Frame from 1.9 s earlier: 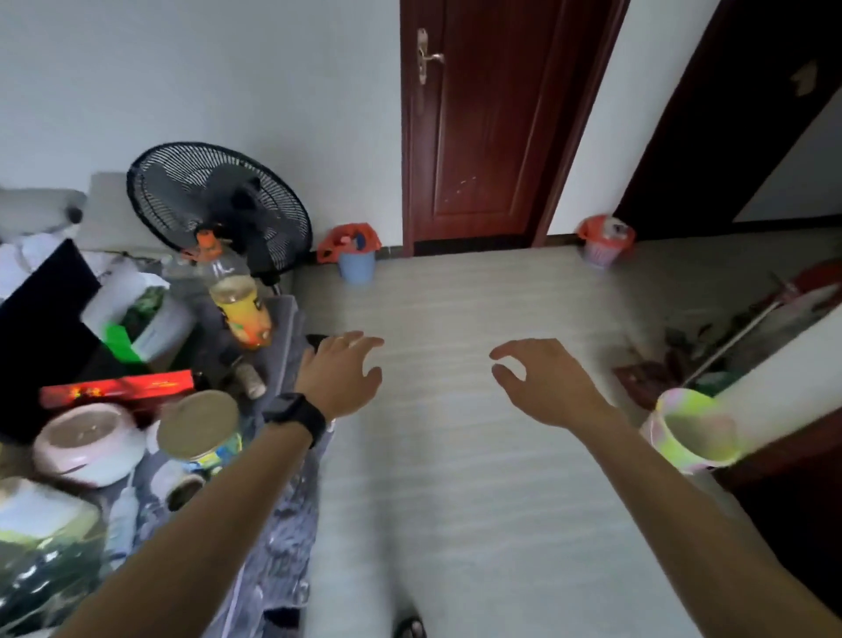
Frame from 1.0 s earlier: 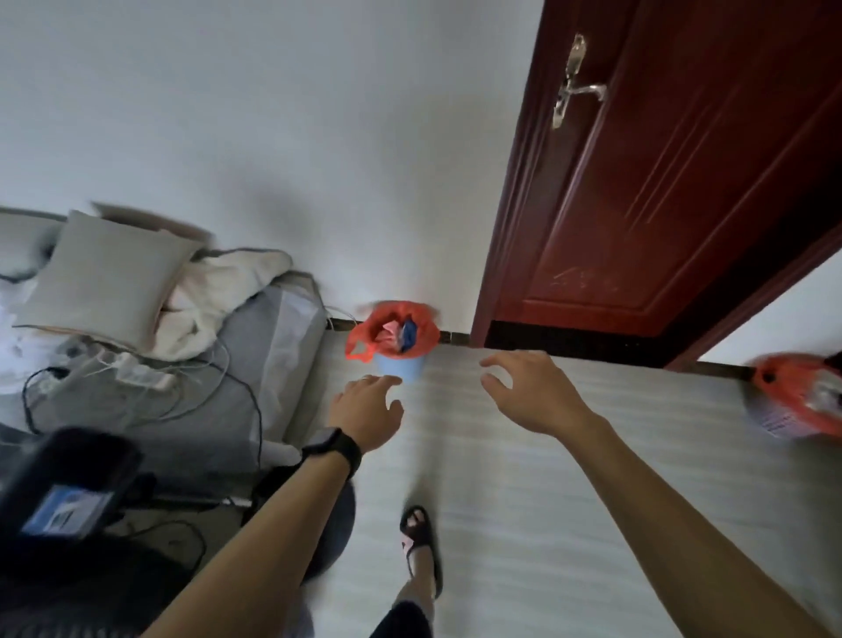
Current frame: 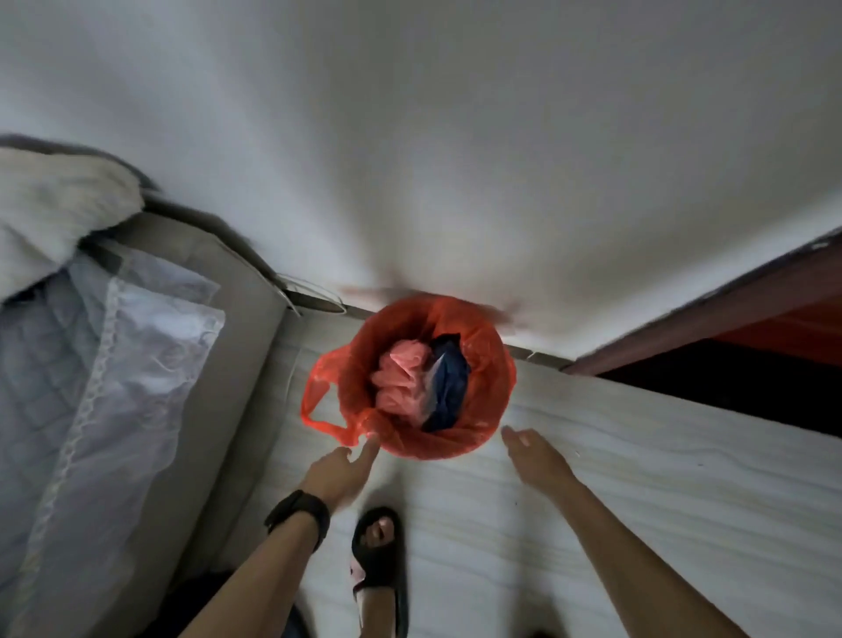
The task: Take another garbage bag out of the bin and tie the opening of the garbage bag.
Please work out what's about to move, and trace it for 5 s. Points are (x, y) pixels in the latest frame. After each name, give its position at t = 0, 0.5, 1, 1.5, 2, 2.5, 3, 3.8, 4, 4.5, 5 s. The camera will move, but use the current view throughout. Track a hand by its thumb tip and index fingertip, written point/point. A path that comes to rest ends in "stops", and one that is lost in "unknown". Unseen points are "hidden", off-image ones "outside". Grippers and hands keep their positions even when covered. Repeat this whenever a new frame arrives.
red plastic garbage bag: (425, 378) (421, 379) (423, 388) (425, 422) (445, 426) (438, 452) (430, 442) (448, 423) (458, 423) (482, 456) (507, 463)
light blue plastic bin: (420, 447) (420, 447) (420, 447) (420, 447) (420, 447) (420, 447) (420, 447) (435, 430) (441, 439) (444, 436) (458, 442)
left hand: (377, 432)/(354, 455) (367, 401)/(365, 407) (355, 366)/(354, 363) (344, 358)/(365, 362) (347, 351)/(354, 362) (386, 378)/(391, 384) (405, 397)/(403, 395) (394, 434)/(358, 386) (392, 432)/(354, 387) (394, 432)/(375, 381) (400, 421)/(383, 388)
right hand: (502, 417)/(507, 453) (479, 372)/(494, 374) (497, 364)/(503, 370) (455, 367)/(467, 374) (494, 394)/(486, 396) (489, 370)/(487, 397) (417, 420)/(414, 416) (474, 413)/(482, 408) (488, 416)/(502, 404) (542, 340)/(533, 375) (573, 298)/(562, 352)

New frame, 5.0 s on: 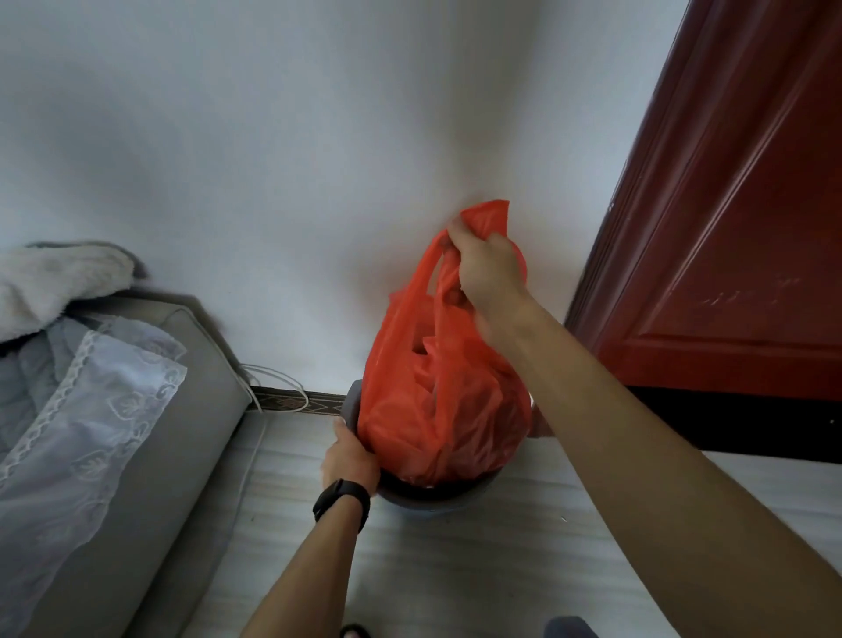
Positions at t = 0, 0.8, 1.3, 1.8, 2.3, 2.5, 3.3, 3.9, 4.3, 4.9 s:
red plastic garbage bag: (443, 388) (443, 391) (467, 414) (441, 456) (429, 474) (436, 485) (450, 484) (473, 377) (532, 399) (512, 471)
light blue plastic bin: (428, 495) (398, 494) (386, 501) (338, 496) (322, 509) (321, 527) (330, 509) (374, 472) (347, 426) (328, 422)
left hand: (359, 453)/(340, 425) (342, 454)/(335, 428) (346, 425)/(350, 405) (343, 417)/(344, 401) (339, 430)/(341, 415) (333, 441)/(333, 426) (328, 440)/(326, 425) (339, 465)/(340, 455) (302, 446)/(285, 458) (358, 473)/(363, 490)
right hand: (451, 216)/(451, 249) (507, 216)/(500, 243) (590, 208)/(576, 222) (418, 425)/(454, 401) (484, 448)/(482, 436) (486, 438)/(504, 404) (472, 461)/(490, 463) (444, 294)/(447, 308) (540, 324)/(533, 342) (529, 435)/(541, 449)

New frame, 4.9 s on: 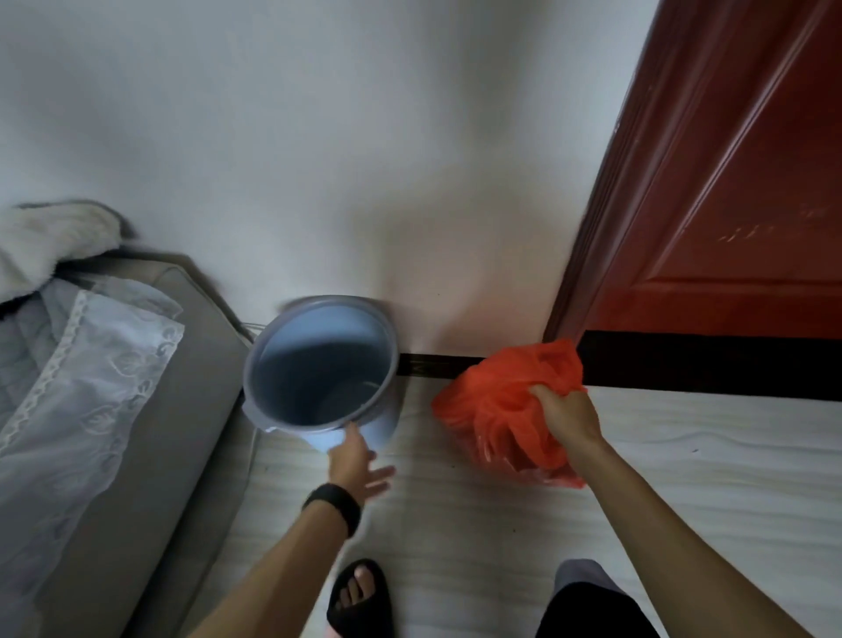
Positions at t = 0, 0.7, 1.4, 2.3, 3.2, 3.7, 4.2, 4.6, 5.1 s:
red plastic garbage bag: (510, 414) (662, 502) (684, 481) (678, 493) (648, 525) (652, 542) (637, 552) (627, 546) (644, 558)
light blue plastic bin: (326, 374) (471, 422) stops
left hand: (358, 421)/(365, 438) (671, 483)/(679, 465) (691, 421)/(696, 426) (634, 373)/(643, 394) (715, 500)/(704, 503) (694, 484)/(675, 479) (686, 467)/(696, 477) (676, 456)/(670, 487) (688, 493)/(682, 497)
right hand: (527, 378)/(540, 393) (682, 459)/(690, 471) outside outside (717, 471)/(706, 481) (736, 548)/(727, 517) (705, 534)/(696, 540) (697, 510)/(688, 497) (695, 521)/(683, 506)

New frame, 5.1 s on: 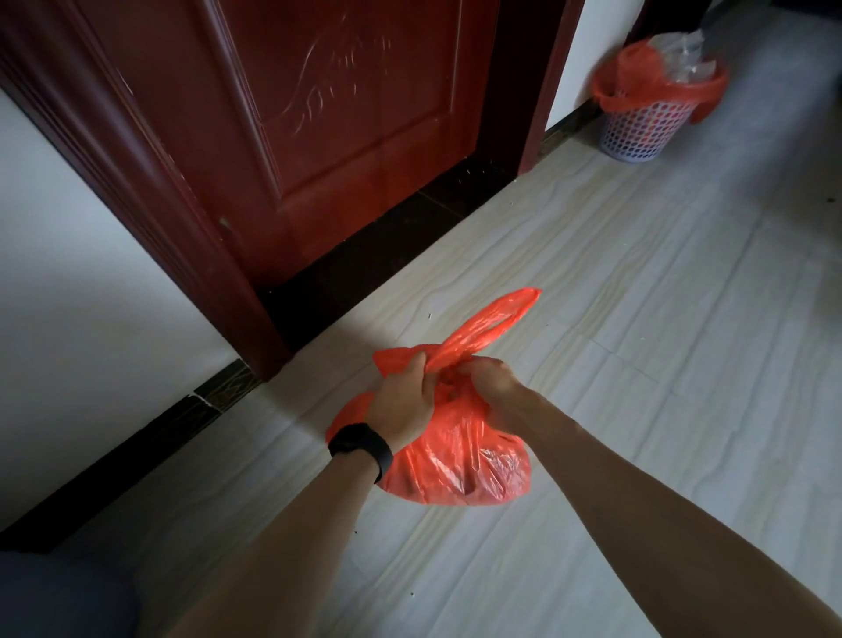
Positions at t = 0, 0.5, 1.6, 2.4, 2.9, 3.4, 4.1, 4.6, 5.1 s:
red plastic garbage bag: (447, 447) (452, 457) (447, 460) (435, 468) (438, 471) (436, 472) (400, 437) (413, 433) (426, 437)
left hand: (433, 362)/(433, 369) (469, 383)/(455, 409) (431, 373)/(448, 399) (402, 348)/(417, 398) (408, 333)/(435, 384) (413, 344)/(423, 370) (306, 371)/(318, 369) (378, 376)/(377, 382) (388, 372)/(396, 390)
right hand: (456, 377)/(440, 375) (471, 345)/(457, 364) (455, 366)/(461, 374) (429, 374)/(419, 375) (428, 375)/(421, 368) (416, 384)/(411, 386) (492, 429)/(507, 454) (440, 402)/(453, 390) (454, 385)/(462, 387)

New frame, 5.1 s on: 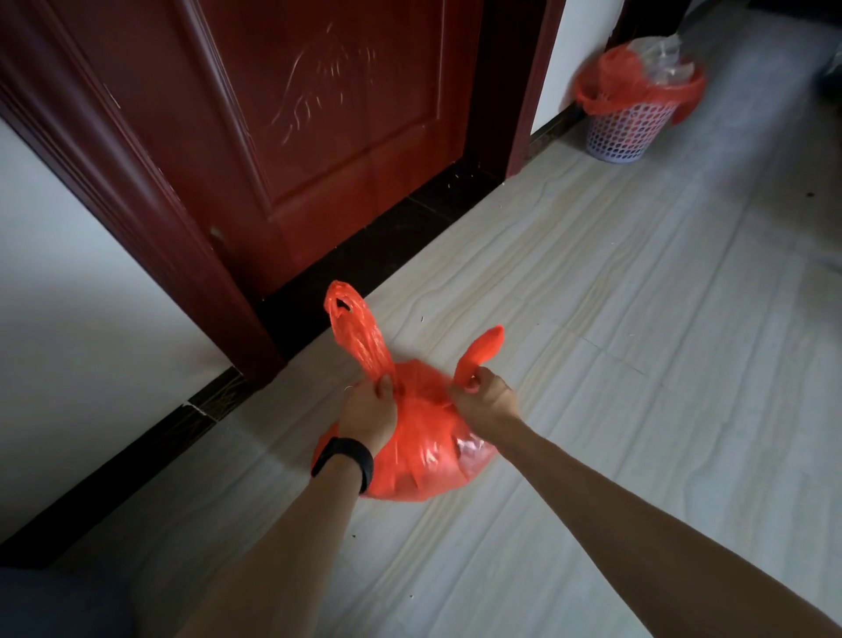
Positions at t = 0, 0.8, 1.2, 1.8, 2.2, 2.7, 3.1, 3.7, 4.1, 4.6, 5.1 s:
red plastic garbage bag: (421, 438) (450, 437) (439, 453) (438, 468) (425, 497) (417, 502) (417, 485) (420, 461) (417, 462) (412, 463) (431, 461)
left hand: (381, 374)/(390, 393) (432, 372)/(429, 365) (407, 352)/(417, 374) (436, 394)/(440, 382) (448, 424)/(449, 431) (417, 423)/(420, 426) (422, 416)/(420, 412) (429, 385)/(434, 394) (405, 389)/(412, 372) (363, 413)/(380, 396) (440, 388)/(437, 401)
right hand: (447, 385)/(455, 387) (456, 357)/(454, 365) (441, 372)/(438, 361) (434, 371)/(442, 393) (436, 388)/(442, 399) (432, 426)/(427, 423) (435, 401)/(435, 385) (445, 381)/(455, 383) (431, 386)/(447, 394) (453, 405)/(464, 412) (443, 366)/(460, 383)

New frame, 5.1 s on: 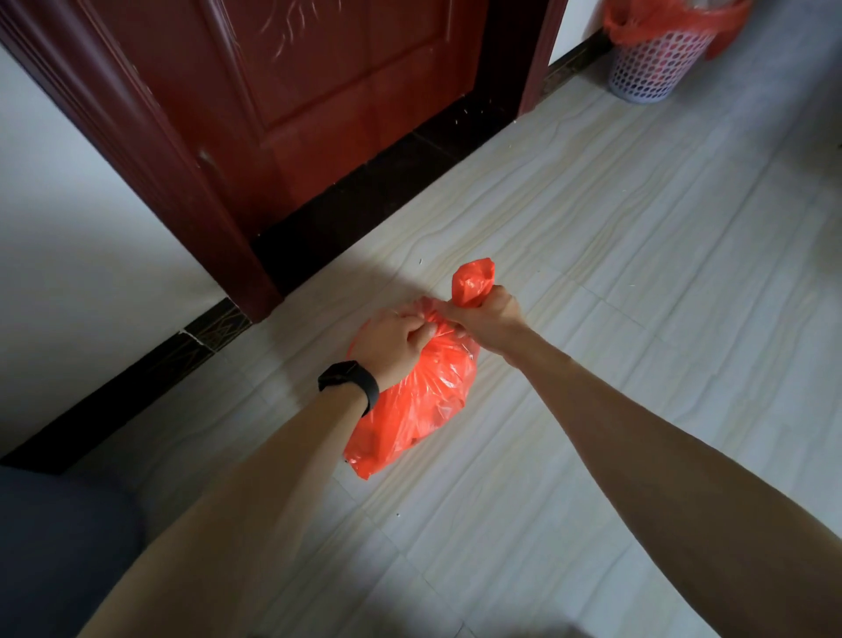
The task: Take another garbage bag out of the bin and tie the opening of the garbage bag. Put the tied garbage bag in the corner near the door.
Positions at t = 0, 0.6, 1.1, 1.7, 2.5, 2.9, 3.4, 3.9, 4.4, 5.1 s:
red plastic garbage bag: (420, 392) (410, 391) (433, 372) (533, 313) hidden hidden hidden hidden hidden hidden
left hand: (432, 323)/(429, 337) (396, 350)/(389, 351) (451, 372)/(425, 334) (461, 213)/(424, 224) unknown
right hand: (436, 300)/(453, 318) (457, 279)/(470, 290) (445, 258)/(438, 273) (584, 154)/(564, 204) unknown

